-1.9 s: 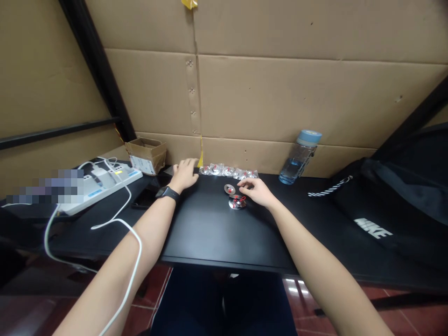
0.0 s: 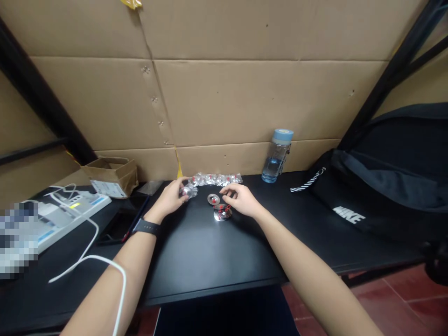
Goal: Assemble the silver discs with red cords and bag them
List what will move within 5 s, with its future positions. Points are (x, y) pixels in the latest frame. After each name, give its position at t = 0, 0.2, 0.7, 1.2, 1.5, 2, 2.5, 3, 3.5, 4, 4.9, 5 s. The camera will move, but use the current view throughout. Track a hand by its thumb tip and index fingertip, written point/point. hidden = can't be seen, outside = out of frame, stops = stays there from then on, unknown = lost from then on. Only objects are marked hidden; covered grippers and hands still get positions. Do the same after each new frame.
small clear plastic bag: (189, 190) (205, 182) (212, 183) (214, 192) (212, 198) (207, 188) (208, 188) (212, 193) (205, 185) (146, 187) stops
left hand: (189, 195)/(190, 179) (208, 193)/(207, 178) (221, 197)/(223, 184) (208, 183)/(212, 188) (208, 184)/(207, 186) (199, 180)/(196, 176) (210, 186)/(209, 175) (212, 195)/(219, 187) (210, 189)/(213, 189) (144, 177)/(148, 179) (193, 188)/(196, 182) (202, 192)/(204, 187)
right hand: (225, 198)/(221, 195) (219, 190)/(217, 192) (223, 184)/(221, 192) (231, 193)/(233, 200) (228, 197)/(229, 202) (228, 185)/(228, 190) (231, 179)/(230, 185) (223, 192)/(222, 190) (230, 179)/(224, 183) (223, 188)/(221, 190) stops

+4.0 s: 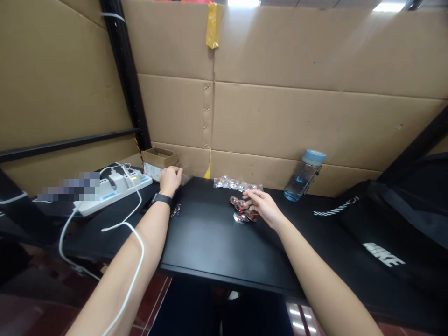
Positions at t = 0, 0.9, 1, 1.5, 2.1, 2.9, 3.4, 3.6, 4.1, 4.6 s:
small clear plastic bag: (221, 182) (221, 182) (224, 182) (221, 179) (249, 191) (247, 193) (244, 193) (248, 196) (253, 180) (243, 200)
left hand: (181, 169)/(182, 172) (218, 188)/(221, 183) (224, 194)/(226, 190) (219, 184)/(222, 177) (248, 199)/(247, 188) (246, 195)/(247, 193) (231, 188)/(231, 192) (234, 199)/(234, 201) (245, 206)/(247, 206) (243, 197)/(243, 193)
right hand: (248, 192)/(244, 194) (250, 191)/(247, 195) (250, 191)/(247, 196) (251, 190)/(249, 194) (251, 192)/(250, 193) (245, 199)/(242, 188) (256, 190)/(254, 189) (258, 190)/(261, 186) (263, 187)/(267, 179) (245, 197)/(245, 193)

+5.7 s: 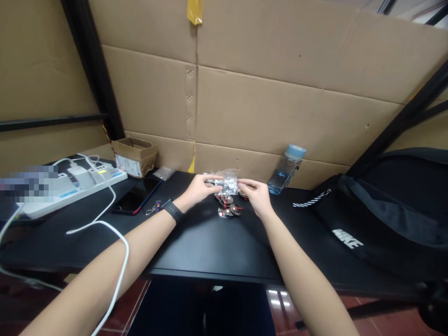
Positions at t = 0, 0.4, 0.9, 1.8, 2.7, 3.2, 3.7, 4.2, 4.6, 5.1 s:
small clear plastic bag: (228, 184) (228, 193) (231, 189) (166, 171) stops
small clear plastic bag: hidden hidden hidden (239, 184) (239, 184) (239, 184) (241, 184) (235, 188) (233, 189) (230, 186)
left hand: (224, 189)/(224, 179) (221, 193)/(227, 192) (233, 204)/(231, 197) (164, 169)/(166, 167) (166, 175)/(168, 168) (206, 187)/(210, 177) (228, 201)/(232, 198) (228, 210)/(236, 206) (230, 207)/(238, 197) (221, 187)/(220, 180)
right hand: (239, 184)/(237, 182) (234, 189)/(236, 184) (232, 189)/(239, 183) (237, 183)/(240, 179) (242, 199)/(242, 193) (239, 197)/(237, 196) (241, 195)/(234, 188) (240, 195)/(237, 186) (237, 196)/(236, 193) (235, 190)/(237, 189)

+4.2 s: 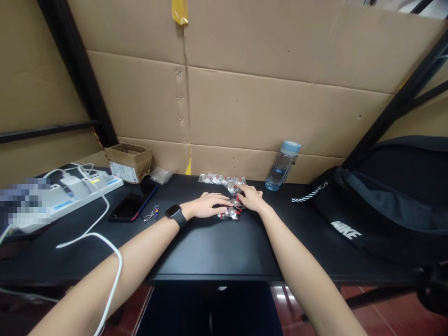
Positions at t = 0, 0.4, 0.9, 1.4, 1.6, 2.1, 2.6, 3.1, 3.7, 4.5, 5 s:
small clear plastic bag: (233, 188) (230, 188) (227, 186) (224, 185) (219, 183) (221, 186) (223, 186) (226, 188) (215, 182) (233, 187) (234, 187)
left hand: (227, 210)/(235, 206) (229, 207)/(236, 197) (218, 187)/(217, 181) (222, 188)/(218, 179) (221, 186)/(218, 176) (221, 190)/(226, 183) (227, 193)/(228, 179) (228, 201)/(230, 179) (215, 179)/(213, 175) (223, 196)/(221, 189) (223, 197)/(222, 191)
right hand: (239, 194)/(235, 185) (236, 196)/(234, 193) (233, 189)/(235, 188) (230, 191)/(233, 186) (227, 190)/(233, 186) (223, 187)/(225, 184) (226, 188)/(232, 185) (231, 186)/(238, 184) (223, 192)/(225, 184) (244, 182)/(237, 176) (246, 180)/(240, 179)

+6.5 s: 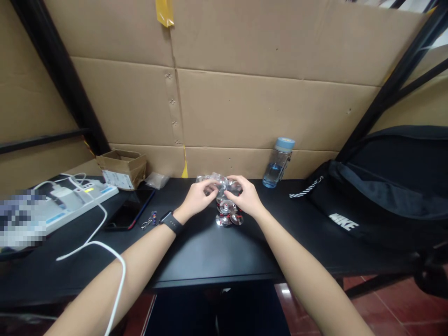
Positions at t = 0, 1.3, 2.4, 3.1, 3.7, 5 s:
small clear plastic bag: (222, 187) (219, 190) (220, 182) (158, 178) stops
left hand: (219, 191)/(222, 185) (216, 186)/(217, 185) (220, 190)/(221, 190) (156, 173)/(157, 173) (159, 189)/(163, 185) (198, 188)/(196, 185)
right hand: (228, 192)/(228, 180) (228, 188)/(227, 182) (225, 187)/(227, 190) (222, 193)/(224, 192) (226, 194)/(225, 192) (237, 189)/(233, 188)

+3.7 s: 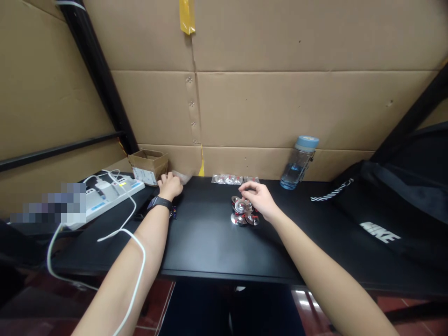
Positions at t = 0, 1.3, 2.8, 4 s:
small clear plastic bag: (218, 179) (216, 181) (239, 183) (241, 188)
left hand: (179, 186)/(182, 182) (214, 187)/(212, 184) (242, 190)/(235, 180) (235, 183)/(233, 177)
right hand: (242, 193)/(241, 191) (253, 189)/(248, 188) (245, 184)/(245, 188) (244, 198)/(244, 184)

